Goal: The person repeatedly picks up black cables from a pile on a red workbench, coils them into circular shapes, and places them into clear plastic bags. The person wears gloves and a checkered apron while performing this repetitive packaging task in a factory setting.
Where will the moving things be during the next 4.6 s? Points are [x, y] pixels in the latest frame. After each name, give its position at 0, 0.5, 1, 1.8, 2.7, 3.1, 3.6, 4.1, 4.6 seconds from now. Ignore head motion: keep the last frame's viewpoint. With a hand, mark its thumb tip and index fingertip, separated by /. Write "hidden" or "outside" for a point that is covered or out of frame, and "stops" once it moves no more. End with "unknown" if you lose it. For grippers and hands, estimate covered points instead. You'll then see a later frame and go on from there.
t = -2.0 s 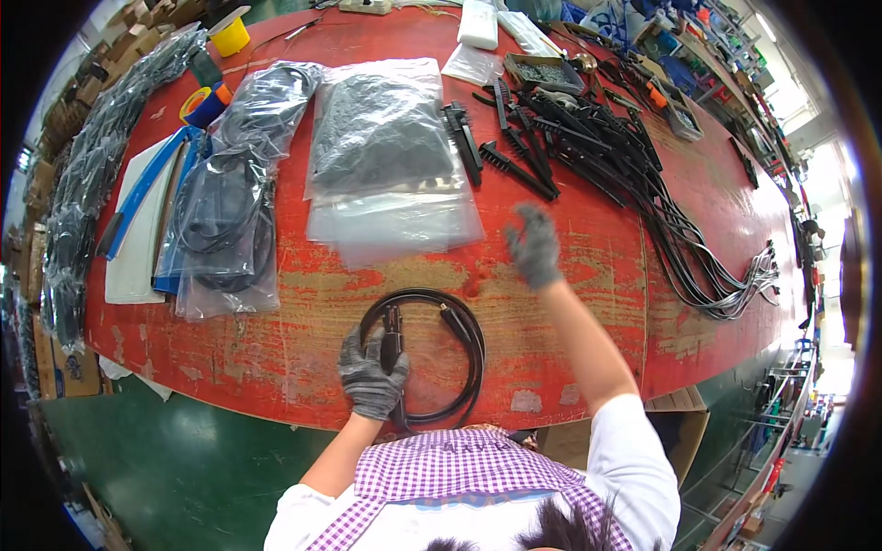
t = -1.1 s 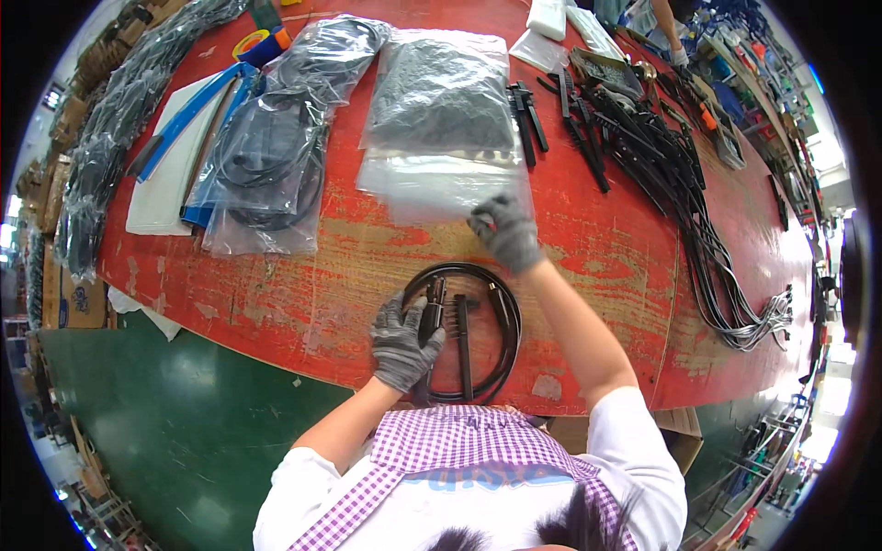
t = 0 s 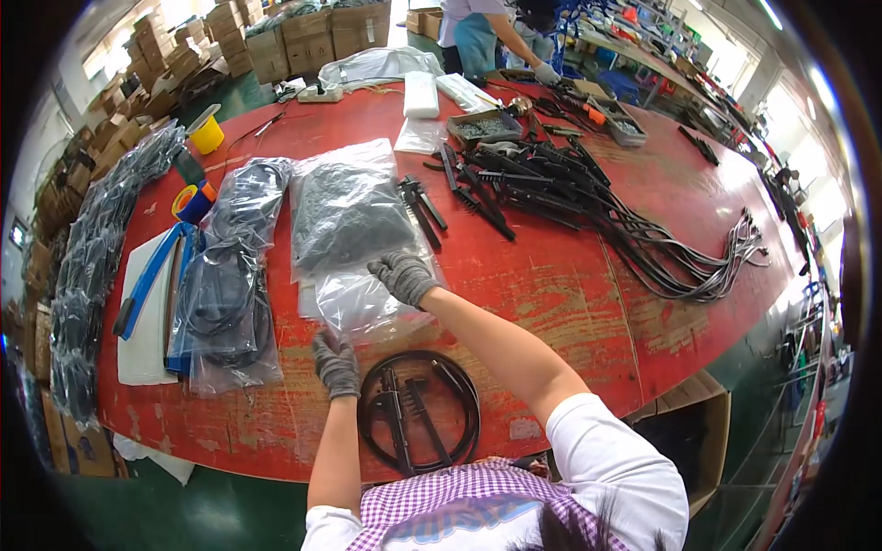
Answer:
black welding cable with electrode holder: [418, 410] [418, 410] [418, 410] [382, 420] [220, 273] stops
black welding cable with electrode holder: hidden hidden hidden hidden hidden hidden [602, 249] [583, 317] [538, 343]
black wire brush hammer: [427, 419] [427, 419] [427, 419] [378, 423] hidden hidden hidden hidden hidden
clear plastic bag: [372, 303] [373, 297] [401, 306] [390, 420] [219, 284] stops
left hand: [340, 331]/[333, 328] [346, 314]/[348, 308] [354, 355]/[372, 328] [344, 486]/[346, 478] [205, 369]/[203, 360] [417, 409]/[418, 403] [407, 406]/[406, 402] [471, 316]/[471, 305] [452, 371]/[457, 372]
right hand: [369, 267]/[381, 271] [373, 312]/[370, 301] [463, 345]/[442, 326] [488, 425]/[464, 420] [330, 415]/[317, 408] [505, 272]/[504, 263] [556, 245]/[570, 233] [524, 346]/[527, 339] [468, 381]/[462, 351]

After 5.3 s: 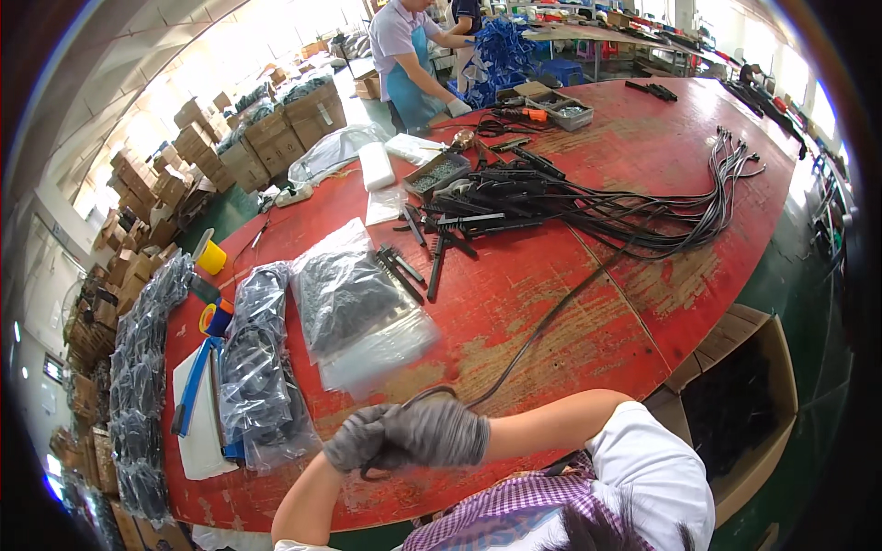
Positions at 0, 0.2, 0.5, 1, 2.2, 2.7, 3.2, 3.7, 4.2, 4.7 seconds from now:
black welding cable with electrode holder: [462, 404] [421, 442] [306, 392] [432, 420] [448, 436] [447, 456] [444, 452] [445, 447] [455, 448] [452, 450]
black wire brush hammer: [400, 277] [400, 277] [400, 277] [400, 277] [400, 277] [400, 277] [401, 278] [443, 444] stops
left hand: [389, 411]/[394, 420] [318, 414]/[342, 448] [203, 423]/[226, 433] [365, 378]/[383, 396] [449, 434]/[418, 403] [432, 460]/[401, 441] [434, 460]/[401, 443] [433, 459]/[400, 438] [437, 461]/[409, 439] [422, 451]/[405, 432]
right hand: [395, 454]/[406, 435] [457, 382]/[470, 361] [544, 325]/[554, 318] [415, 366]/[435, 360] [471, 406]/[456, 383] [425, 321]/[426, 304] [432, 324]/[427, 302] [470, 483]/[449, 454] [392, 368]/[392, 361] [380, 358]/[390, 355]

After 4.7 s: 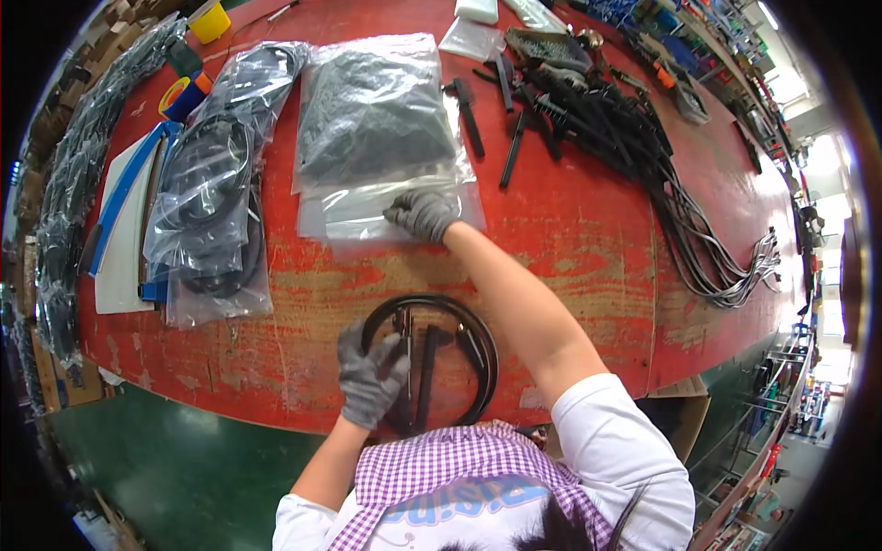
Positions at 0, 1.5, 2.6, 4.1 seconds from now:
black welding cable with electrode holder: [427, 365] [423, 362] [423, 362] [199, 172]
clear plastic bag: [393, 214] [367, 208] [407, 212] [203, 161]
left hand: [400, 362]/[389, 332] [354, 218]/[355, 219] [346, 248]/[350, 214] [97, 175]/[99, 169]
right hand: [387, 215]/[396, 213] [373, 191]/[378, 191] [477, 226]/[476, 218] [265, 129]/[256, 109]

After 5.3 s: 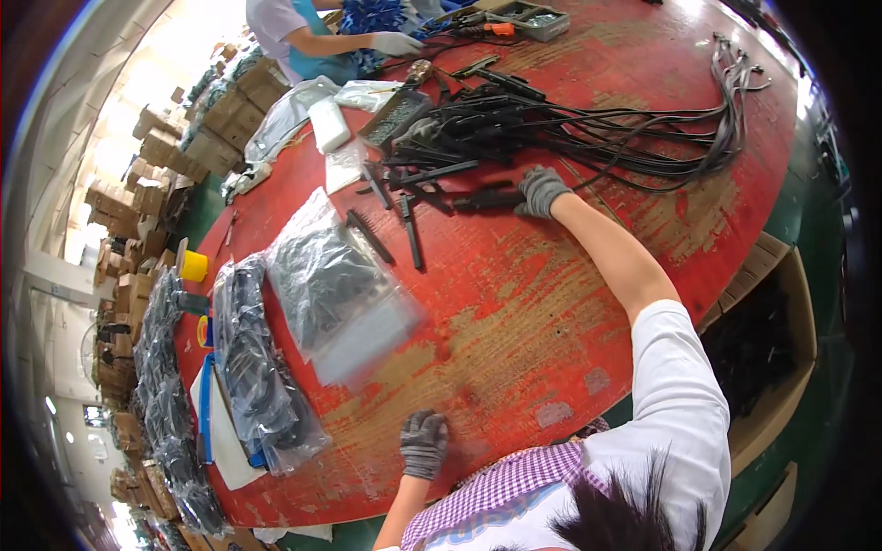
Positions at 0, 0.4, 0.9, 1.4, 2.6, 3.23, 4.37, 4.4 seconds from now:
black welding cable with electrode holder: [572, 189] [512, 347] [324, 401] [290, 497] [393, 444] [406, 432] [386, 445] [385, 447]
black wire brush hammer: hidden hidden hidden hidden hidden [358, 248] [403, 433] [407, 438]
left hand: [441, 426]/[439, 418] [473, 367]/[488, 362] [256, 460]/[265, 471] [251, 456]/[262, 458] [492, 449]/[474, 432] [443, 423]/[401, 402] [438, 429]/[405, 417] [438, 430]/[406, 417]
right hand: [519, 214]/[523, 192] [466, 411]/[443, 404] [541, 330]/[540, 326] [505, 298]/[512, 292] [466, 364]/[457, 345] [466, 390]/[450, 371] [502, 397]/[500, 423] [498, 410]/[497, 436]

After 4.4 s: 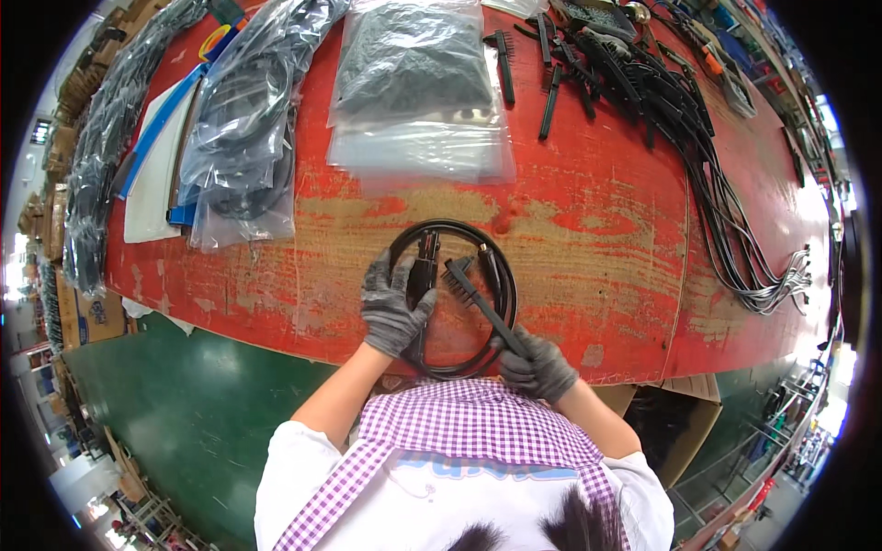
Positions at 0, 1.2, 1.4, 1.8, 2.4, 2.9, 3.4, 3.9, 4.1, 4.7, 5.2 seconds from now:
black welding cable with electrode holder: [449, 298] [404, 328] [404, 328] [404, 328] [404, 328] [404, 328] [411, 332] [241, 105] stops
black wire brush hammer: [482, 302] [419, 334] [419, 334] [419, 334] [419, 334] [419, 334] hidden hidden hidden hidden hidden
clear plastic bag: [427, 152] [409, 151] [427, 158] [427, 164] [470, 180] [444, 262] [443, 336] [242, 105] [238, 117] stops
left hand: [429, 294]/[409, 258] [412, 159]/[420, 167] [391, 183]/[391, 190] [403, 166]/[396, 155] [401, 229]/[419, 209] [370, 342]/[373, 330] [290, 407]/[294, 394] [106, 164]/[109, 156] [144, 211]/[146, 203] [430, 294]/[433, 288] [406, 300]/[406, 293]
right hand: [526, 322]/[503, 346] [434, 145]/[442, 143] [448, 115]/[455, 122] [429, 142]/[441, 132] [527, 254]/[516, 229] [499, 358]/[473, 340] [567, 360]/[553, 348] [248, 139]/[225, 123] [291, 277]/[274, 264] [653, 191]/[659, 184] [699, 155]/[705, 158]

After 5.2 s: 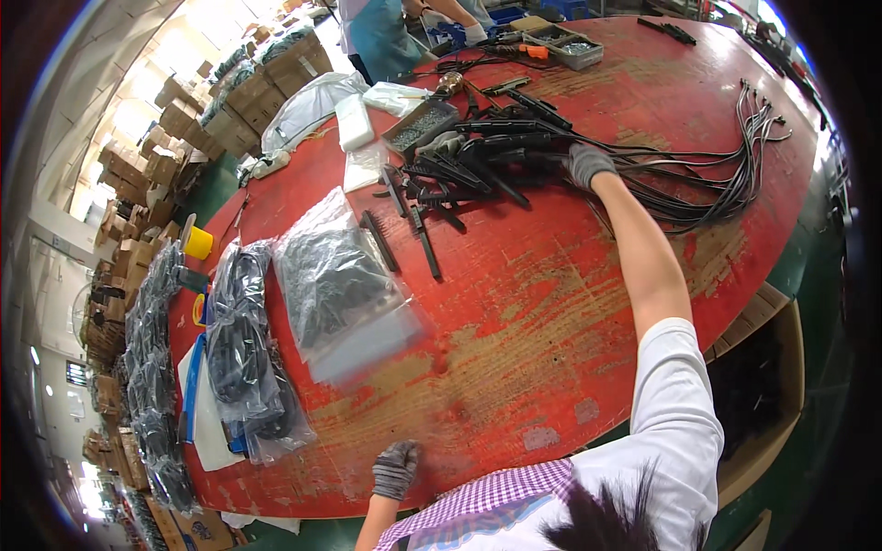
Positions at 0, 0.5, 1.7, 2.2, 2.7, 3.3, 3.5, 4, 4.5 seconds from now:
black welding cable with electrode holder: [606, 165] [560, 170] [302, 375] [368, 458] [329, 450] [403, 407] [426, 423] [429, 432] [439, 435]
left hand: [415, 450]/[415, 445] [399, 378]/[393, 364] [217, 426]/[232, 428] [306, 424]/[327, 445] [301, 442]/[303, 430] [408, 451]/[402, 447] [458, 479]/[443, 472] [387, 423]/[346, 414] [444, 431]/[416, 410]
right hand: [566, 157]/[576, 152] [554, 158]/[554, 124] [532, 360]/[542, 357] [402, 401]/[405, 383] [415, 445]/[420, 434] [438, 326]/[405, 356] [446, 371]/[445, 368] [456, 400]/[441, 379] [467, 400]/[441, 379]

